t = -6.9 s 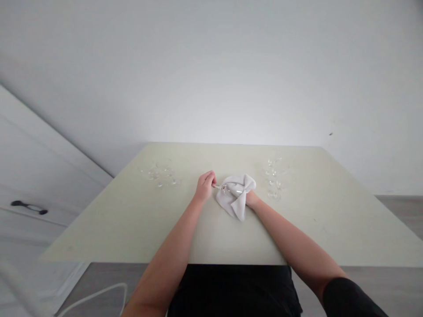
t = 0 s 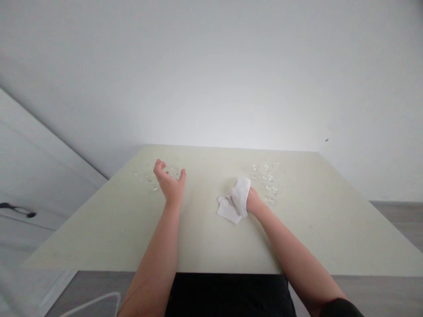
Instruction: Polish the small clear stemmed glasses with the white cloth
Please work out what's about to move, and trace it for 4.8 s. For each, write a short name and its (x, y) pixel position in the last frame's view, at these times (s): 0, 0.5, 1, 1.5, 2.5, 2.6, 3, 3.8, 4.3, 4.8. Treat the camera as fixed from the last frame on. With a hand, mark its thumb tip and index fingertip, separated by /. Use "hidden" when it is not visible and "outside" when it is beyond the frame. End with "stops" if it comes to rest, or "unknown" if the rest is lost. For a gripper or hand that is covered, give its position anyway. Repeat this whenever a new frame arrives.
white cloth: hidden (231, 191) (228, 199) (227, 199) (228, 200) (229, 198) (224, 200) (231, 203) (222, 201) (223, 199)
small clear stemmed glass: (169, 175) (215, 184) (222, 189) (224, 192) (223, 189) (224, 187) (222, 191) (222, 192) (221, 190) (219, 191)
left hand: (184, 171)/(164, 160) (214, 191)/(216, 175) (223, 197)/(226, 182) (226, 201)/(232, 186) (226, 197)/(224, 183) (224, 193)/(223, 181) (213, 177)/(212, 190) (214, 183)/(210, 194) (211, 177)/(209, 188) (211, 178)/(207, 188)

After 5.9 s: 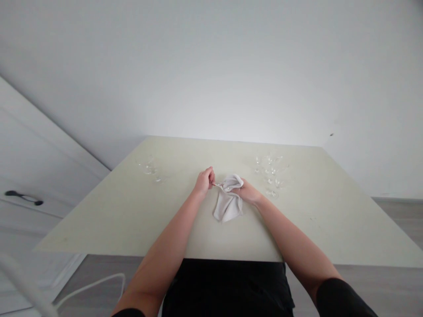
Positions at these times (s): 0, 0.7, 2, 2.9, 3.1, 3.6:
white cloth: (229, 198) (226, 181) (230, 196) (227, 194) (226, 191) (224, 190)
small clear stemmed glass: (225, 186) (227, 177) (223, 175) (221, 173) (218, 173) (215, 170)
left hand: (214, 168)/(211, 180) (219, 165)/(217, 178) (218, 172)/(223, 164) (219, 169)/(220, 165) (215, 167)/(217, 164) (215, 167)/(212, 158)
right hand: (226, 192)/(225, 187) (244, 169)/(233, 168) (228, 185)/(225, 189) (226, 183)/(225, 189) (228, 178)/(227, 185) (228, 178)/(227, 182)

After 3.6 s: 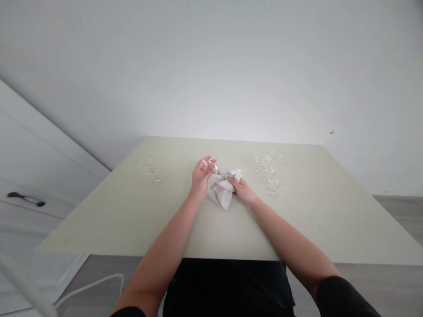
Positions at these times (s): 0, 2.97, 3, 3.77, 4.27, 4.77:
white cloth: (223, 189) (226, 202) (224, 200) (224, 191) (231, 178) (236, 187)
small clear stemmed glass: (213, 170) (260, 171) stops
small clear stemmed glass: (151, 171) (151, 171) (151, 171) (152, 169) (221, 175) (225, 179)
left hand: (214, 167)/(210, 158) (241, 160)/(232, 148) (233, 158)/(224, 146) (166, 159)/(149, 162) (228, 181)/(223, 171) (225, 184)/(229, 183)
right hand: (227, 178)/(226, 182) (224, 188)/(221, 184) (224, 188)/(221, 184) (229, 179)/(224, 182) (238, 174)/(226, 173) (238, 172)/(225, 180)

